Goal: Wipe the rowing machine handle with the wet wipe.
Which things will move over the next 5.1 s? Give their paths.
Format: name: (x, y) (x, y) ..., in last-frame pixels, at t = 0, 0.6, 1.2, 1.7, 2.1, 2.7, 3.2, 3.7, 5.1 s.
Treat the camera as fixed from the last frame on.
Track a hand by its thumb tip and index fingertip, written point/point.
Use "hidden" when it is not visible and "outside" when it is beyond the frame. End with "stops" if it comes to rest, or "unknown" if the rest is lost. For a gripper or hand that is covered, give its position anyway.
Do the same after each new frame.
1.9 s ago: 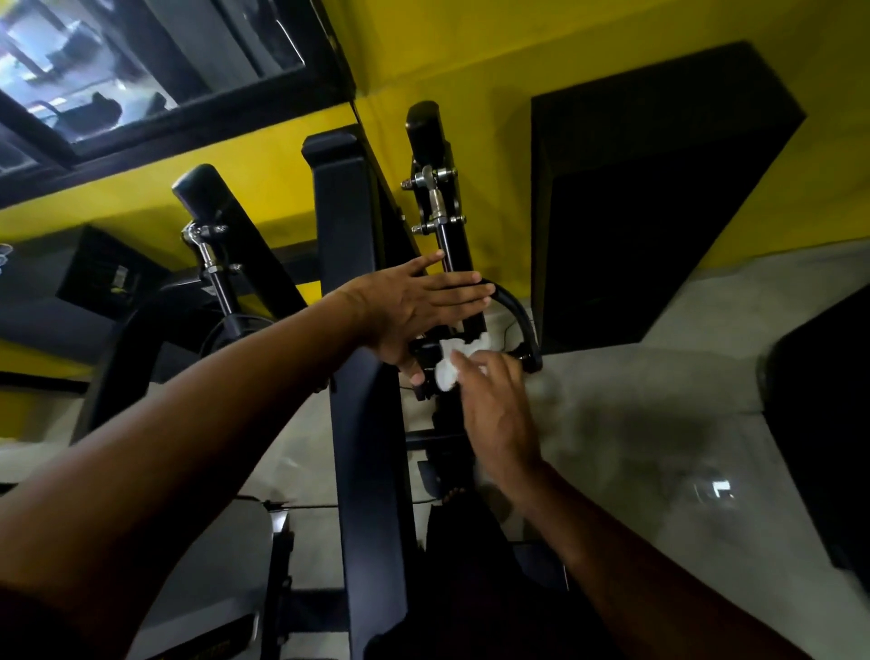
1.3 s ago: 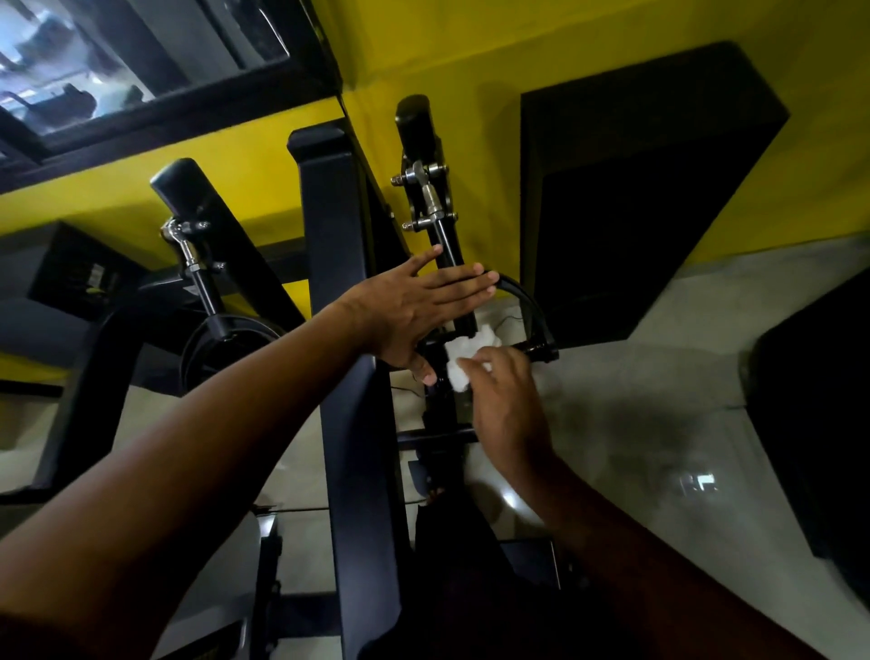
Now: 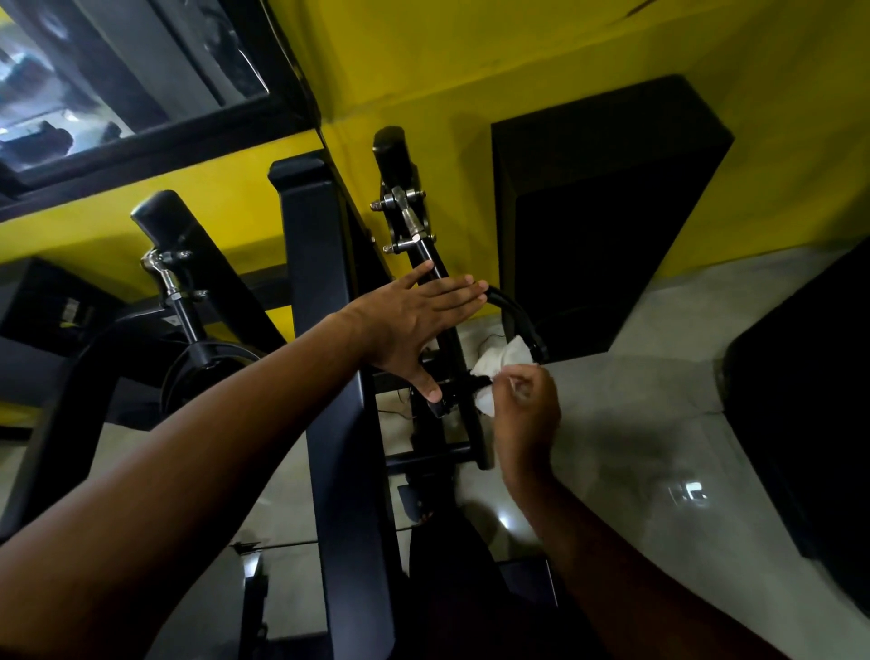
white wet wipe: (500, 369) (483, 383) (466, 362) (493, 342) (492, 390) (465, 359) (445, 379) (503, 350) outside
left hand: (445, 393)/(486, 290) (448, 393)/(490, 287) (447, 392)/(487, 288) (449, 391)/(488, 287) (451, 393)/(491, 287) (450, 395)/(489, 289) (447, 394)/(487, 289) (444, 396)/(487, 293) outside
right hand: (498, 378)/(498, 372) (499, 389)/(483, 373) (473, 380)/(465, 365) (506, 360)/(495, 357) (494, 390)/(498, 378) (471, 391)/(463, 372) (462, 395)/(447, 380) (519, 375)/(511, 363) outside

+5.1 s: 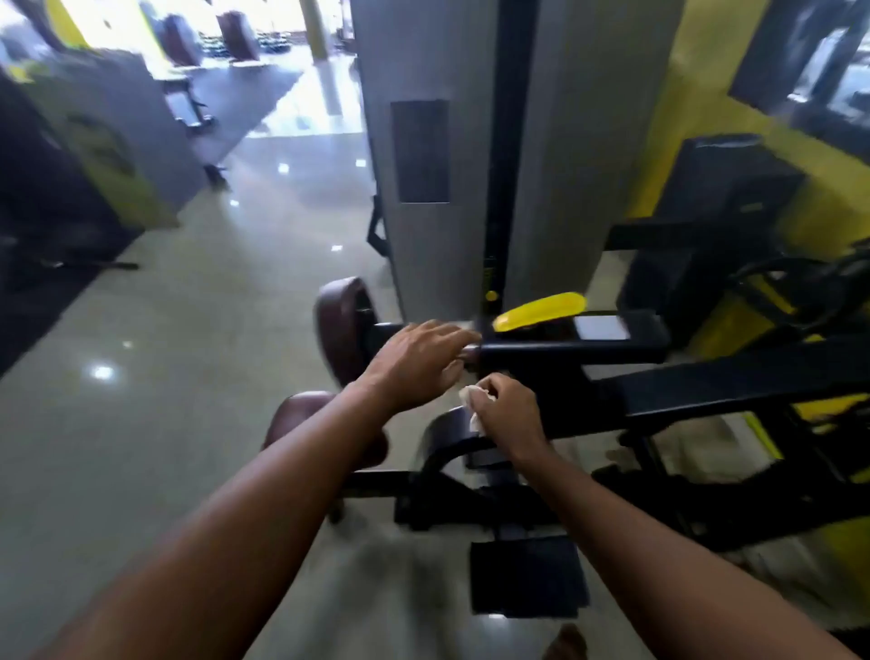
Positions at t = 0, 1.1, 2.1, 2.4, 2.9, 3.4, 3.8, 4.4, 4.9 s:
white wet wipe: (473, 404) (93, 316) (348, 246) (396, 254) (516, 265) (604, 265) (685, 272) (732, 291) (747, 302)
left hand: (436, 375)/(458, 347) (18, 331)/(40, 315) (328, 221)/(348, 222) (394, 216)/(412, 219) (521, 228)/(542, 233) (616, 231)/(656, 235) (696, 259)/(755, 265) (750, 270)/(787, 284) (752, 275)/(789, 288)
right hand: (455, 399)/(461, 411) (88, 306)/(98, 313) (347, 254)/(345, 246) (395, 257)/(400, 255) (521, 265)/(523, 267) (607, 268)/(613, 264) (691, 275)/(701, 276) (711, 288)/(724, 292) (726, 305)/(741, 304)

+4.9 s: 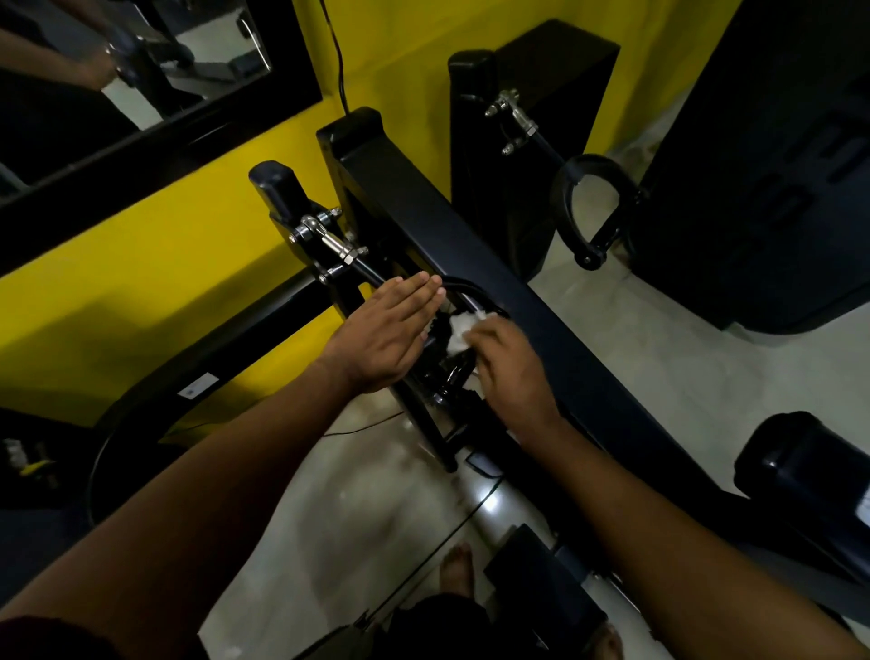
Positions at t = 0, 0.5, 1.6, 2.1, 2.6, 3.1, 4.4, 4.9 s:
white wet wipe: (464, 331) (491, 354) (439, 358) (450, 342) (489, 343) (473, 367) (508, 319) outside
left hand: (424, 332)/(435, 288) (425, 333)/(437, 292) (426, 333)/(437, 290) (422, 333)/(434, 291) (423, 333)/(434, 290) (425, 330)/(436, 288) (438, 324)/(437, 294) outside
right hand: (479, 352)/(466, 337) (486, 355)/(478, 341) (465, 375)/(443, 364) (468, 362)/(453, 355) (481, 357)/(485, 333) (472, 374)/(467, 350) (522, 327)/(525, 328) outside

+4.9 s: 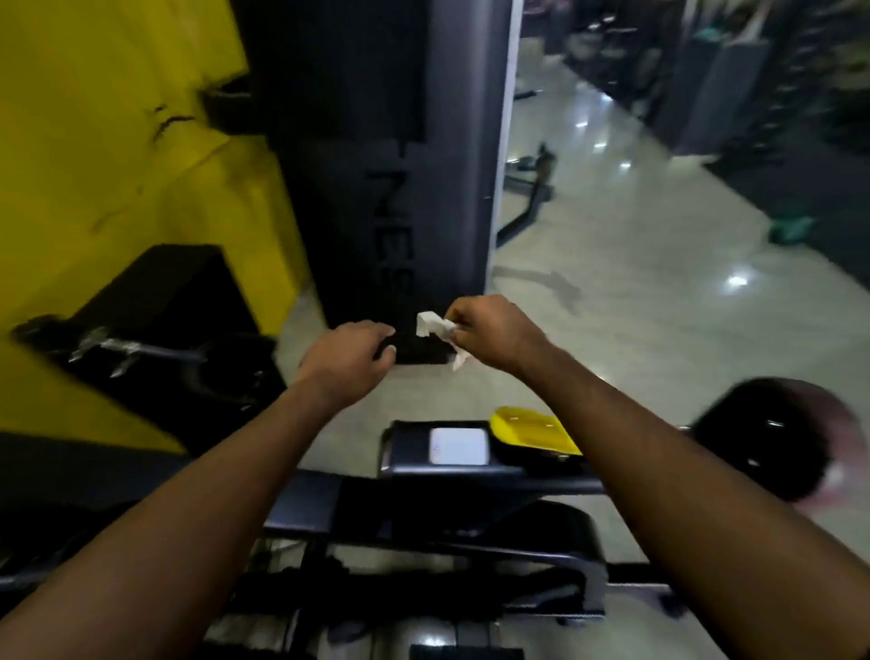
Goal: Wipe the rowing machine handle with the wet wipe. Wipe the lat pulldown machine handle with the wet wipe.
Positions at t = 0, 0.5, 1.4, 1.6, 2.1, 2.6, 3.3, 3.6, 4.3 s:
white wet wipe: (439, 333) outside hidden hidden hidden hidden hidden hidden hidden
left hand: (410, 345)/(409, 326) outside unknown
right hand: (470, 329)/(469, 329) outside unknown

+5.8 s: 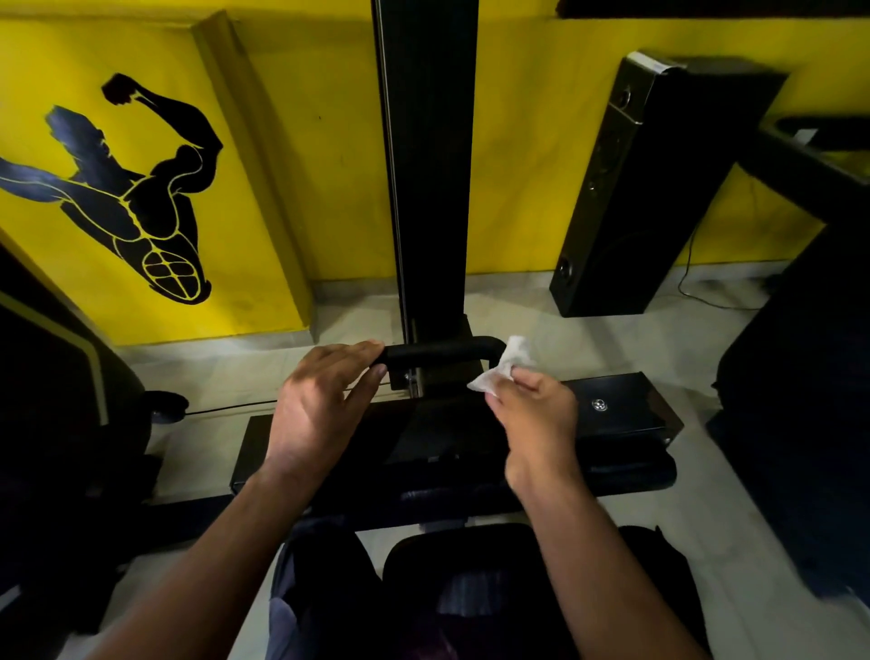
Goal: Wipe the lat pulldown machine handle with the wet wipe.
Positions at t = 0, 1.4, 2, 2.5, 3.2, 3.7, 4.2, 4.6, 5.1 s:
white wet wipe: (503, 366) (392, 377) (397, 313) (440, 324) (492, 337) (514, 356) (440, 347) (422, 344) (359, 342)
right hand: (492, 371)/(498, 362) (399, 372)/(391, 366) (390, 304)/(371, 303) (438, 331)/(423, 341) (488, 334)/(474, 337) (495, 361)/(514, 353) (441, 367)/(443, 356) (409, 374)/(406, 358) (386, 354)/(368, 327)

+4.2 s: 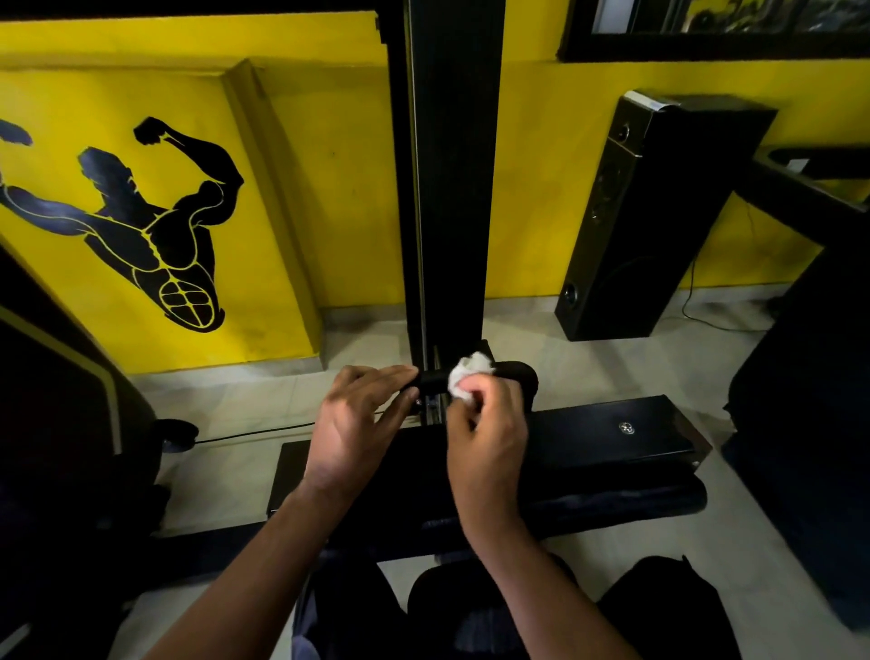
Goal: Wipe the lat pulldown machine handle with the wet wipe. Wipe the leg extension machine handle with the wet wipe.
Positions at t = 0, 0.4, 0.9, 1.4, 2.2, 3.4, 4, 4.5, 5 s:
white wet wipe: (469, 376) (452, 373) (391, 371) (500, 346) (458, 399) hidden hidden hidden hidden
left hand: (413, 392)/(411, 370) (410, 393)/(408, 370) (396, 397)/(397, 381) (409, 392)/(404, 369) (395, 388)/(394, 374) unknown
right hand: (470, 395)/(472, 385) (439, 403)/(437, 387) (418, 384)/(399, 357) (517, 374)/(513, 355) (477, 403)/(462, 400) unknown

